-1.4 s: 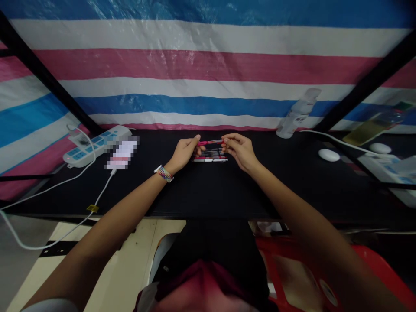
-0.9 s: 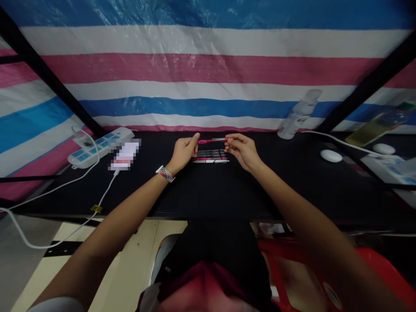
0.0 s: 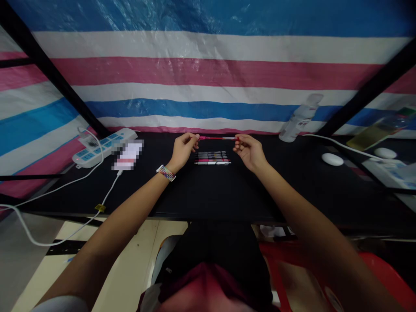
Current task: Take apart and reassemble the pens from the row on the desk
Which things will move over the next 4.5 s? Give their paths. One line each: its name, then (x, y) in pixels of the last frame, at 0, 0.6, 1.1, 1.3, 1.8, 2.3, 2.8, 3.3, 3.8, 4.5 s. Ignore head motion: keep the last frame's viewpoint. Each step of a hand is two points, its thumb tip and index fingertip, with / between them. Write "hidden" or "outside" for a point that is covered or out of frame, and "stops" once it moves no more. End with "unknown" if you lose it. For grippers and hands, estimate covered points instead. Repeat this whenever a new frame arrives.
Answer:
pink pen with clear barrel: (218, 138) (217, 139) (214, 146) (215, 144) (214, 145) (217, 144) (217, 142) (220, 140) stops
left hand: (200, 134)/(198, 142) (199, 130)/(197, 145) (209, 148)/(205, 146) (207, 143)/(207, 144) (208, 148)/(208, 139) (209, 145)/(209, 145) (210, 145)/(209, 142) stops
right hand: (239, 137)/(238, 136) (239, 139)/(238, 136) (227, 144)/(227, 143) (228, 144)/(228, 142) (227, 144)/(227, 143) (231, 143)/(231, 143) (235, 137)/(229, 136) (239, 137)/(234, 135) stops

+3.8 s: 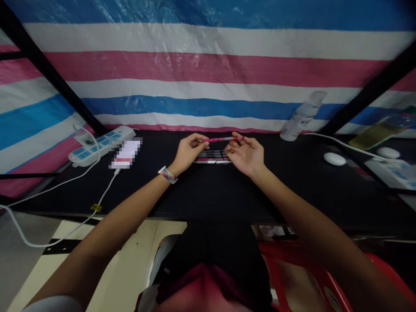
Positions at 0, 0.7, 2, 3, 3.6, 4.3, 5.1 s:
pink pen with clear barrel: (221, 140) (221, 139) (218, 138) (219, 139) (216, 139) (211, 149) (211, 149)
left hand: (209, 143)/(208, 140) (209, 143)/(207, 140) (207, 141)/(205, 138) (208, 145)/(207, 141) (205, 143)/(204, 140) (197, 149)/(201, 149) (198, 146)/(200, 147)
right hand: (242, 136)/(238, 133) (242, 136)/(237, 132) (239, 136)/(234, 131) (239, 131)/(235, 130) (233, 134)/(228, 134) (225, 150)/(219, 149) (227, 148)/(220, 149)

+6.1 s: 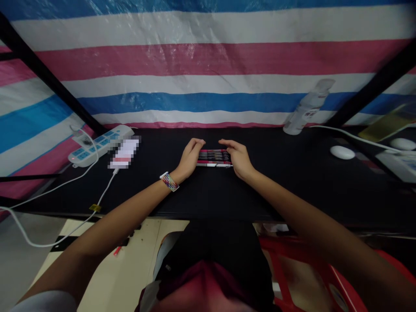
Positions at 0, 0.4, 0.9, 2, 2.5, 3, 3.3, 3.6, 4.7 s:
white pen: (214, 165) (211, 166) (204, 169) (214, 137) (215, 136) (215, 137) (221, 132) stops
left hand: (202, 139)/(205, 144) (202, 142)/(207, 144) (202, 140)/(205, 144) (201, 133)/(200, 143) (204, 135)/(202, 138) (207, 138)/(203, 140) (199, 131)/(197, 140) (196, 133)/(195, 132) (194, 125)/(194, 138)
right hand: (227, 150)/(217, 142) (219, 153)/(214, 152) (208, 168)/(206, 170) (226, 136)/(226, 135) (227, 134)/(227, 134) (229, 134)/(229, 134) (235, 132)/(234, 131) (238, 131)/(236, 129) (239, 131)/(238, 129)

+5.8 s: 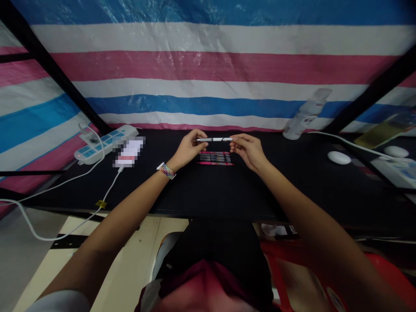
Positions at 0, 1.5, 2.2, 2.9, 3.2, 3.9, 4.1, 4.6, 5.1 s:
right hand: (230, 138)/(231, 138) (241, 134)/(231, 132) (244, 131)/(233, 132) (242, 132)/(236, 133) (243, 135)/(239, 132) (243, 134)/(237, 133) (244, 133)/(238, 130) (242, 131)/(235, 130) (228, 145)/(223, 144)

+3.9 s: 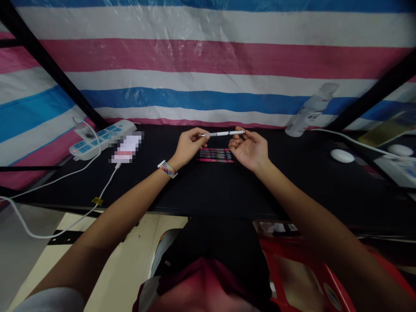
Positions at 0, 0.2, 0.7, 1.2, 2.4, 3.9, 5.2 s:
white pen: (223, 133) (223, 132) (223, 132) (217, 141) (215, 148) hidden (215, 148)
pink pen with red end: (216, 160) (216, 160) (216, 160) (216, 160) (215, 162) (210, 167) (218, 136)
left hand: (209, 136)/(210, 135) (208, 134)/(209, 134) (209, 134)/(208, 134) (206, 141)/(207, 142) (207, 136)/(212, 138) (210, 142)/(211, 145) (204, 132)/(204, 137)
right hand: (244, 130)/(239, 129) (246, 129)/(240, 126) (244, 127)/(237, 126) (228, 142)/(224, 141) (223, 143)/(218, 141) (211, 168)/(214, 167) (228, 136)/(229, 136)

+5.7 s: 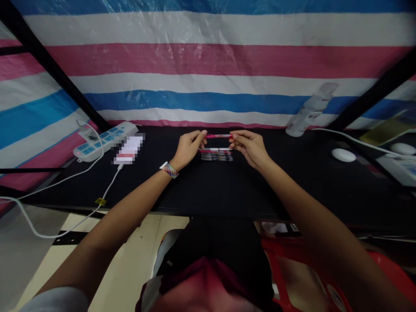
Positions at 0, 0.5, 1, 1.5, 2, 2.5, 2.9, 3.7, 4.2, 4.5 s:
left hand: (208, 131)/(206, 140) (210, 135)/(208, 137) (203, 128)/(200, 136) (199, 130)/(197, 130) (200, 128)/(198, 135) (208, 136)/(206, 139) (210, 137)/(207, 137) (205, 133)/(207, 130) (210, 137)/(207, 143) (210, 137)/(208, 137)
right hand: (230, 134)/(231, 134) (232, 134)/(232, 133) (237, 131)/(237, 131) (244, 131)/(243, 130) (245, 132)/(243, 130) (233, 135)/(233, 134) (233, 134)/(233, 135) (231, 135)/(232, 135) (231, 134)/(232, 135) (237, 131)/(232, 131)

